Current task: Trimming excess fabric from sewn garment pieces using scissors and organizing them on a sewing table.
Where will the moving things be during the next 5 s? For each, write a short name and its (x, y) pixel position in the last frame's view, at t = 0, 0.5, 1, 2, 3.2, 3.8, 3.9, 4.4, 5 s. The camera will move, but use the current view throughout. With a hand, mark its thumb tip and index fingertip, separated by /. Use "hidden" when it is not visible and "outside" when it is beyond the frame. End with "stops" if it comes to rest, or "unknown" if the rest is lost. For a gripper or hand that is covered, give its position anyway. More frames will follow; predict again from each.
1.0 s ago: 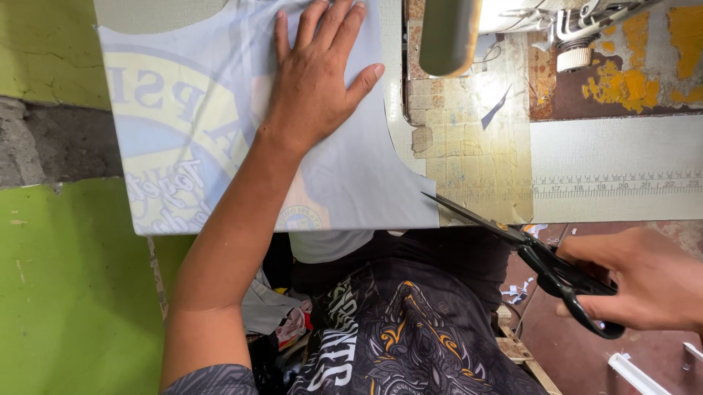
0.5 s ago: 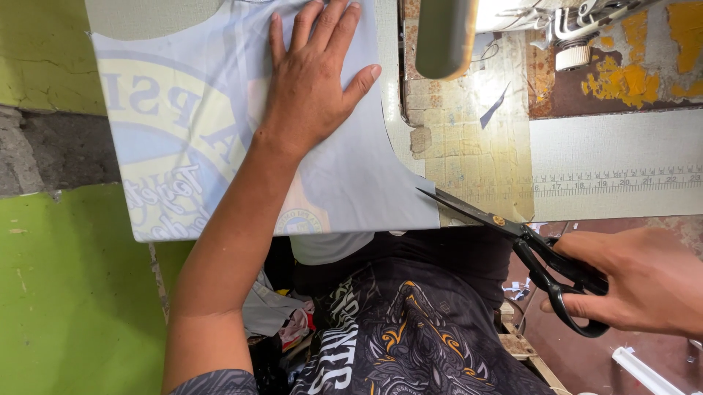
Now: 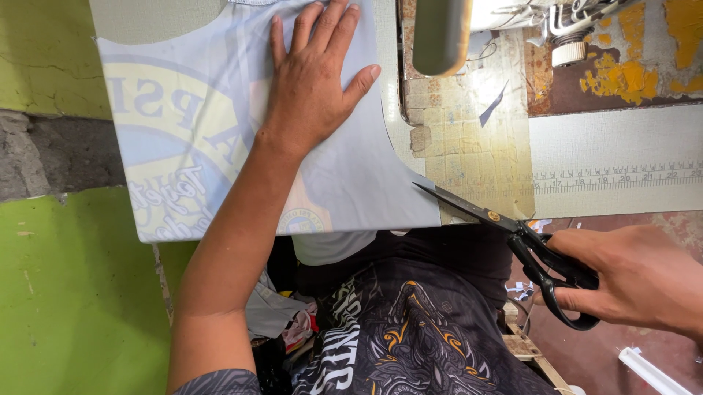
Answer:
black-handled tailor scissors: (520, 234) (518, 236) (503, 231) (484, 235) (457, 235) (612, 182) (646, 154) outside outside
left hand: (377, 67)/(354, 11) (377, 67)/(355, 8) (380, 63)/(357, 7) (379, 60)/(359, 2) (381, 58)/outside (381, 52)/outside (376, 59)/outside stops
right hand: (554, 290)/(578, 270) (553, 295)/(571, 275) (527, 296)/(551, 270) (491, 296)/(530, 277) (444, 291)/(489, 283) (592, 224)/(597, 215) (619, 185)/(628, 200) (678, 125)/outside (589, 43)/outside

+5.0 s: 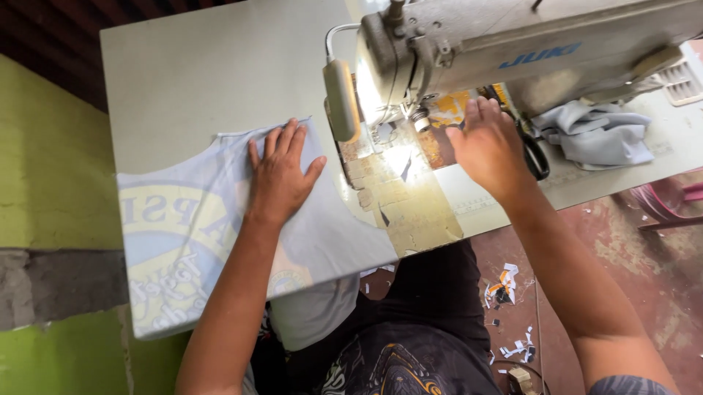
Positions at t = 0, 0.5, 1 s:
long pointed fabric scrap: (405, 169) (430, 235) (445, 232)
right hand: (449, 131)/(471, 101) (433, 277)/(420, 256) (382, 276)/(374, 272)

